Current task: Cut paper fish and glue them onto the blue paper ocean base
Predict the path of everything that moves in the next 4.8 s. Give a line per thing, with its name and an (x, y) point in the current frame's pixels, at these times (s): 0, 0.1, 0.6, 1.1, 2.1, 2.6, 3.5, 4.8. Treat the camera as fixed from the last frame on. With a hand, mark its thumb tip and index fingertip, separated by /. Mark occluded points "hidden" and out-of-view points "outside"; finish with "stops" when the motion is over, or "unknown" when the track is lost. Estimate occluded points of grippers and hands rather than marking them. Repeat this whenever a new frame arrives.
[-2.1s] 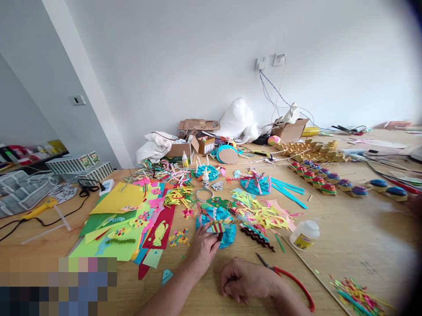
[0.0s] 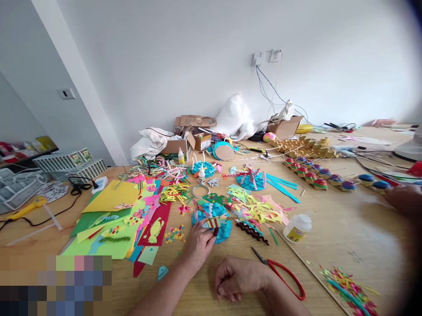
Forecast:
left hand: (214, 236)/(220, 235) (214, 236)/(221, 235) (214, 236)/(220, 235) (214, 236)/(220, 236) (214, 236)/(220, 235) (215, 236)/(219, 234) (215, 236)/(220, 234) (207, 232)/(216, 227)
right hand: (223, 295)/(218, 305) (222, 294)/(218, 305) (221, 297)/(218, 304) (221, 295)/(218, 303) (221, 294)/(219, 304) (221, 296)/(217, 301) (236, 244)/(228, 245) (222, 237)/(215, 229)

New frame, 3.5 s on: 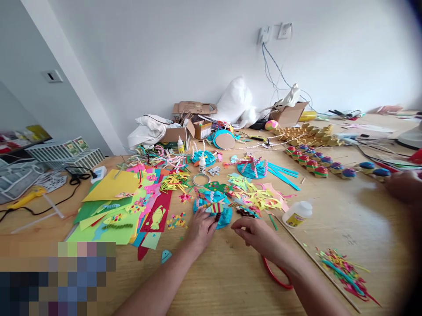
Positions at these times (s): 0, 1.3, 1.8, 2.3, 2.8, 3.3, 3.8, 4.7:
long thin wooden stick: (313, 262) (313, 262) (313, 262) (313, 262) (314, 257) (314, 257) (295, 262) (245, 275)
left hand: (216, 222)/(221, 220) (208, 219)/(217, 214) stops
right hand: (237, 230)/(229, 231) (223, 223)/(216, 216) (224, 221)/(217, 216) (225, 224)/(216, 219) (282, 238)/(280, 244) (311, 248)/(308, 255) unknown

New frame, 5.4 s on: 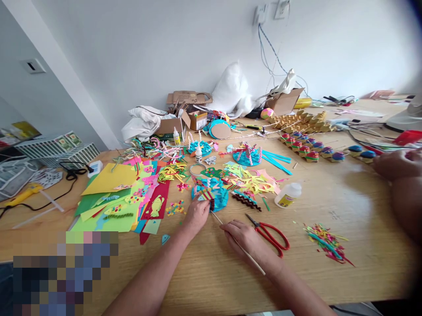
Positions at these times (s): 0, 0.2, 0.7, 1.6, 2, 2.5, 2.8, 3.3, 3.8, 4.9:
long thin wooden stick: (237, 242) (248, 249) (281, 237) (259, 216) (249, 221) (248, 220) (262, 218) (265, 216) (257, 213) (227, 181)
left hand: (208, 204)/(213, 206) (209, 204)/(214, 205) (208, 205)/(215, 203) (204, 203)/(213, 200) (206, 203)/(214, 200) (207, 204)/(216, 201) (208, 203)/(218, 197) (204, 204)/(213, 200) stops
right hand: (228, 232)/(219, 234) (234, 234)/(224, 235) (264, 220)/(257, 219) (240, 213)/(233, 213) (234, 215)/(225, 216) (236, 216)/(226, 217) (246, 211)/(237, 212) (248, 210)/(240, 209) (241, 205)/(232, 205) (217, 182)/(215, 182)

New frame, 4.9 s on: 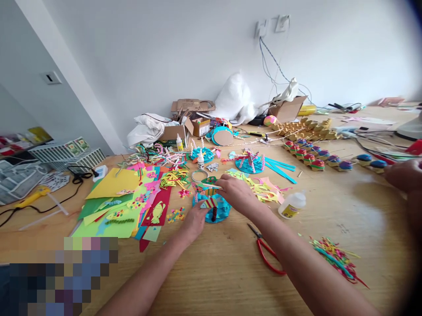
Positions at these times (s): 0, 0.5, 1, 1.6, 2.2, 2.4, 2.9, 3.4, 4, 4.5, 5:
long thin wooden stick: (228, 190) (228, 190) (228, 190) (228, 190) (227, 189) (227, 189) (227, 190) (230, 188) (259, 190) (266, 195) (249, 193)
left hand: (204, 212)/(215, 207) (196, 207)/(206, 203) (197, 193)/(204, 187) (197, 195)/(203, 188) (197, 195)/(202, 186) (197, 194)/(202, 188) (197, 194)/(202, 187) (196, 194)/(201, 186) (220, 239)/(231, 238) (248, 253)/(261, 250) (229, 251)/(240, 252)
right hand: (218, 190)/(216, 190) (218, 190)/(219, 194) (218, 190)/(219, 194) (218, 188)/(219, 193) (216, 188)/(218, 192) (217, 188)/(219, 193) (215, 189)/(219, 193) (219, 187)/(220, 189) (256, 198)/(257, 203) (264, 202)/(263, 205) (251, 198)/(249, 198)

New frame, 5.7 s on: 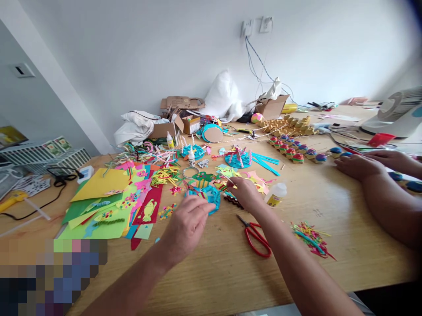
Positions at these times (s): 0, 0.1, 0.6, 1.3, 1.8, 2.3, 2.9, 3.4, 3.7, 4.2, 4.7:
long thin wooden stick: (234, 186) (233, 186) (234, 187) (227, 183) (223, 177) (224, 178) (264, 198) (244, 217) (242, 217) (239, 216) (238, 208)
left hand: (207, 212)/(219, 208) (204, 197)/(214, 195) (200, 185)/(207, 186) (217, 186)/(214, 192) (220, 190)/(217, 192) (220, 192)/(215, 196) stops
right hand: (231, 186)/(227, 188) (229, 185)/(225, 188) (233, 191)/(230, 193) (224, 188)/(221, 189) (223, 188)/(216, 176) (223, 189)/(218, 182) (255, 190)/(250, 202) (236, 212)/(229, 214) (233, 212)/(227, 214) (231, 211)/(225, 216) (232, 205)/(228, 211)

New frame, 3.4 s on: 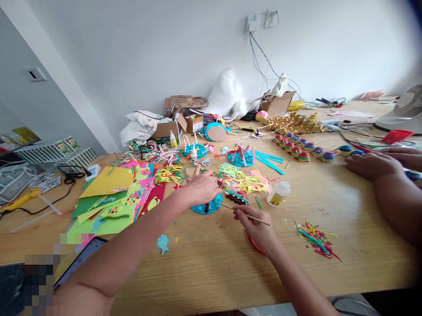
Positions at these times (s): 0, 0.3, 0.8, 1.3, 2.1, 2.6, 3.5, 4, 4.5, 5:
long thin wooden stick: (246, 215) (243, 215) (240, 214) (239, 206) (247, 207) (242, 208) (236, 199) (239, 194) (241, 192) (241, 190)
left hand: (222, 190)/(214, 195) (221, 190)/(213, 196) (221, 191)/(213, 197) (221, 190)/(213, 196) (219, 189)/(212, 194) (218, 189)/(211, 196) (218, 190)/(212, 196) (215, 179)/(217, 180) (198, 225)/(206, 226) (200, 230)/(208, 230)
right hand: (237, 210)/(231, 212) (235, 210)/(229, 212) (233, 208)/(227, 214) (233, 203)/(230, 209) (237, 203)/(234, 207) (232, 203)/(230, 206) (229, 197)/(228, 204) (230, 196)/(229, 200) stops

